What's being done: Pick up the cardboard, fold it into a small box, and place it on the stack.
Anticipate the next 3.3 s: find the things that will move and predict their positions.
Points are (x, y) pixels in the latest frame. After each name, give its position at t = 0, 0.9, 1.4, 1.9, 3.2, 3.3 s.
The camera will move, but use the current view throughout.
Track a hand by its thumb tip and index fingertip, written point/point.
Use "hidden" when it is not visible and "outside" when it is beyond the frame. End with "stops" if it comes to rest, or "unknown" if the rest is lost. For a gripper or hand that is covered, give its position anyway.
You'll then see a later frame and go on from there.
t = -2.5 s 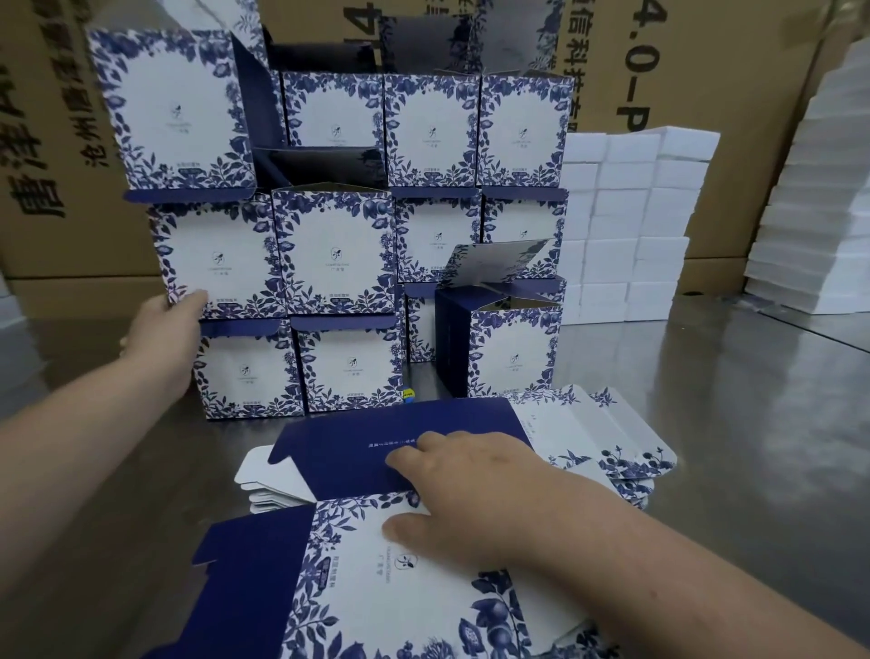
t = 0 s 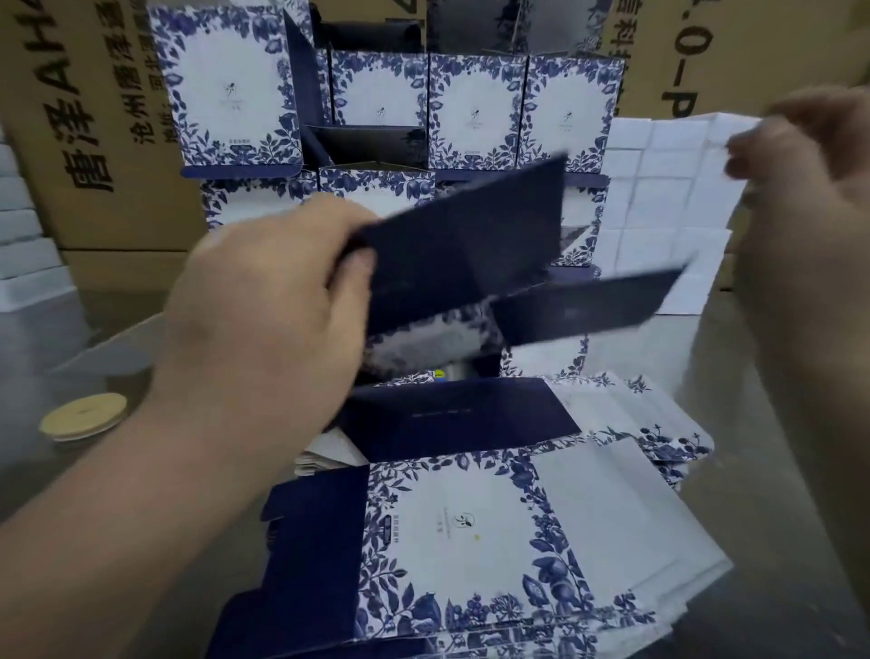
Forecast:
blue and white floral cardboard box: (435, 292) (477, 285) (514, 305) (500, 307) (396, 247) (398, 252)
left hand: (360, 246)/(383, 233) (289, 253)/(344, 236) (340, 292)/(398, 293) (433, 333)/(401, 257) (206, 236)/(235, 239) (214, 245)/(241, 244)
right hand: (739, 123)/(738, 109) (647, 235)/(605, 242) unknown

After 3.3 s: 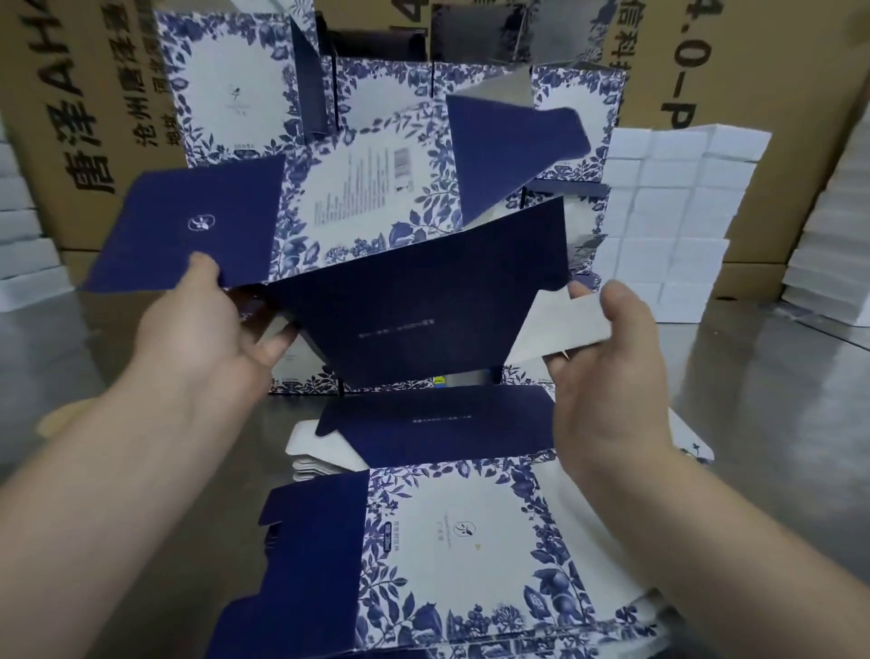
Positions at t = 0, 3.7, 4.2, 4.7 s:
blue and white floral cardboard box: (401, 258) (463, 355) (458, 364) (466, 375)
left hand: (217, 248)/(244, 248) (407, 247)/(338, 131) (445, 286)/(356, 209) (395, 297)/(370, 240)
right hand: (592, 282)/(583, 269) (594, 242)/(558, 290) (544, 263)/(514, 257) (538, 284)/(528, 223)

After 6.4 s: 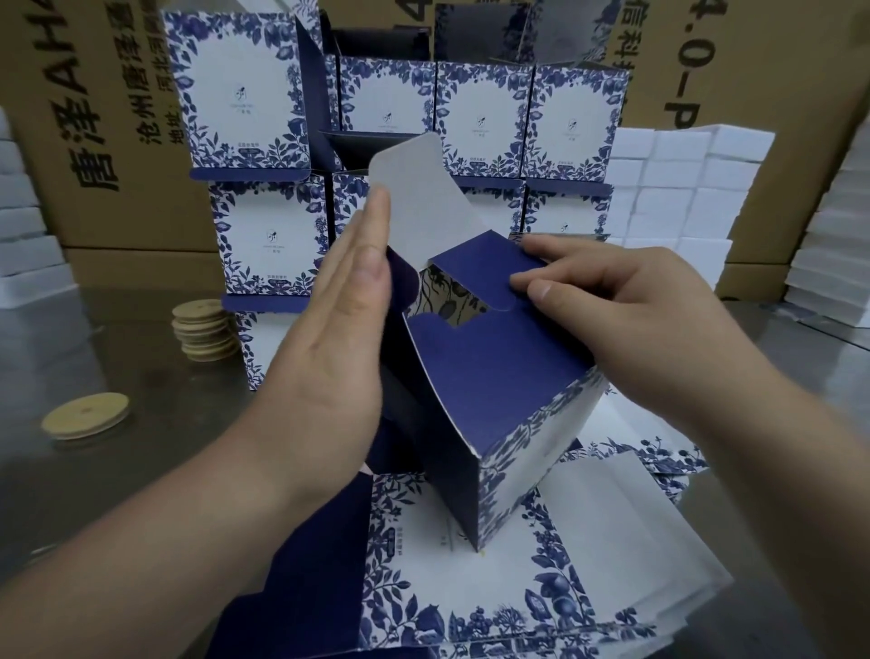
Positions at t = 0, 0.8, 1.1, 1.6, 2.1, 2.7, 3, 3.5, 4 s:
blue and white floral cardboard box: (483, 380) (479, 379) (478, 378) (471, 383) (471, 385) (473, 387) (471, 392) (460, 399) (462, 400)
left hand: (395, 221)/(400, 158) (413, 287)/(402, 207) (387, 279)/(412, 231) (417, 280)/(421, 216) (423, 306)/(347, 165) (433, 320)/(461, 303) (475, 356)/(422, 319) (447, 385)/(397, 348) (451, 371)/(401, 341)
right hand: (522, 281)/(499, 296) (519, 285)/(494, 287) (516, 297)/(490, 294) (509, 301)/(481, 297) (518, 296)/(483, 303) (499, 285)/(497, 318) (496, 322)/(487, 302) (491, 334)/(471, 292) (508, 330)/(476, 295)

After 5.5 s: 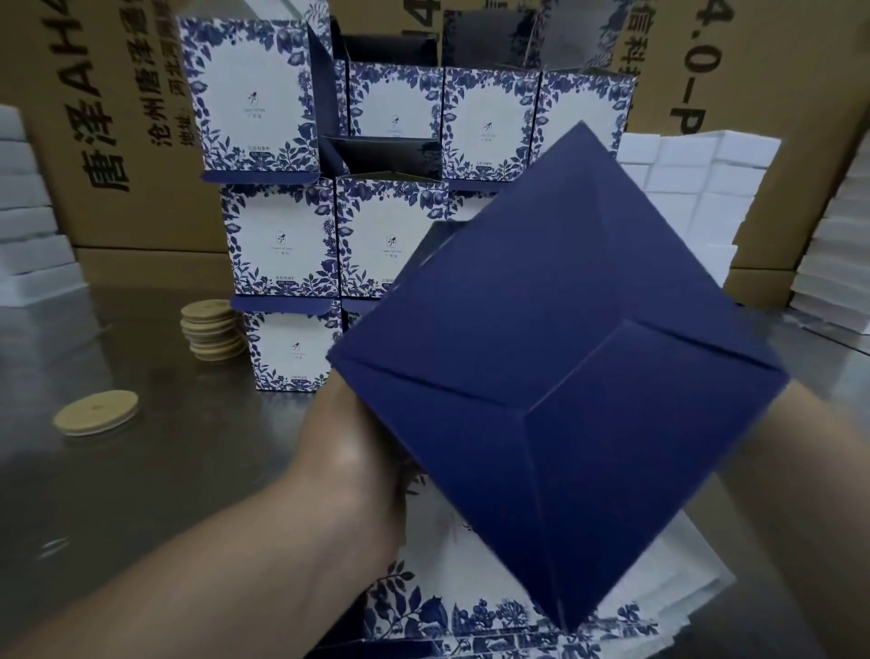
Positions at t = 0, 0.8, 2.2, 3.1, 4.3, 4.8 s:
blue and white floral cardboard box: hidden (493, 395) (468, 415) (457, 409) stops

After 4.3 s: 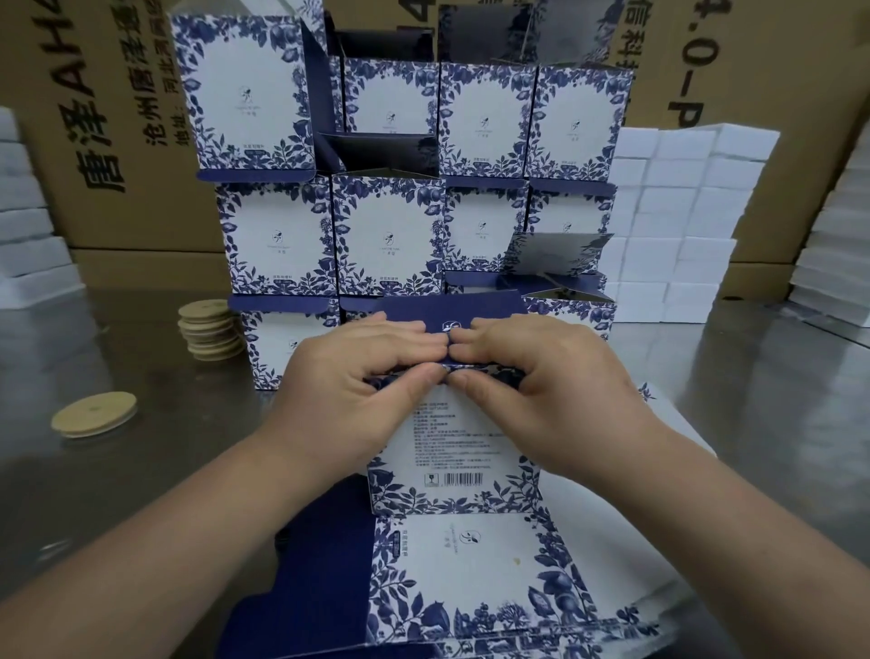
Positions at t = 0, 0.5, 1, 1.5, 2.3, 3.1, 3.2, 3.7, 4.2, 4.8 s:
blue and white floral cardboard box: (454, 410) (452, 408) (451, 409) (447, 409) (448, 410) (440, 410) (450, 401) (453, 390) (455, 380) (454, 389)
left hand: (441, 364)/(452, 313) (414, 369)/(441, 356) (407, 373)/(409, 366) (388, 369)/(411, 346) (394, 373)/(445, 338) (419, 336)/(423, 304) (384, 314)/(405, 295) (346, 301)/(360, 314) (364, 356)/(399, 362) (345, 365)/(372, 365)
right hand: (447, 377)/(448, 365) (489, 379)/(491, 369) (497, 376)/(506, 373) (537, 378)/(510, 343) (568, 329)/(532, 280) (515, 390)/(504, 273) (522, 385)/(524, 260) (502, 378)/(495, 282) (502, 358)/(458, 308) (484, 360)/(463, 336)

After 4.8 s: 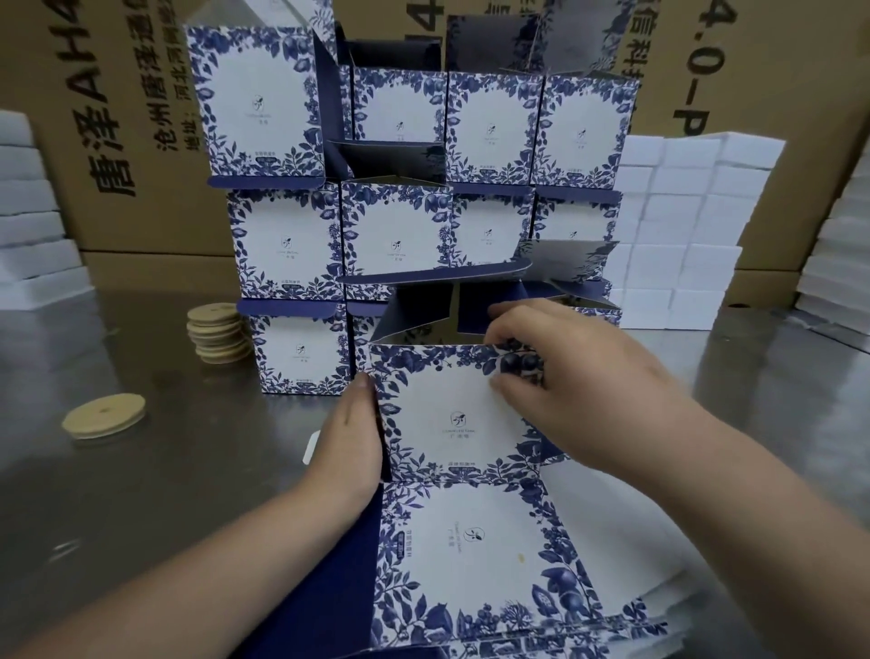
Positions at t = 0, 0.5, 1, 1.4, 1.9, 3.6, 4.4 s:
blue and white floral cardboard box: (459, 394) (444, 284) (431, 181) (420, 101) (436, 106) (394, 102) (394, 102)

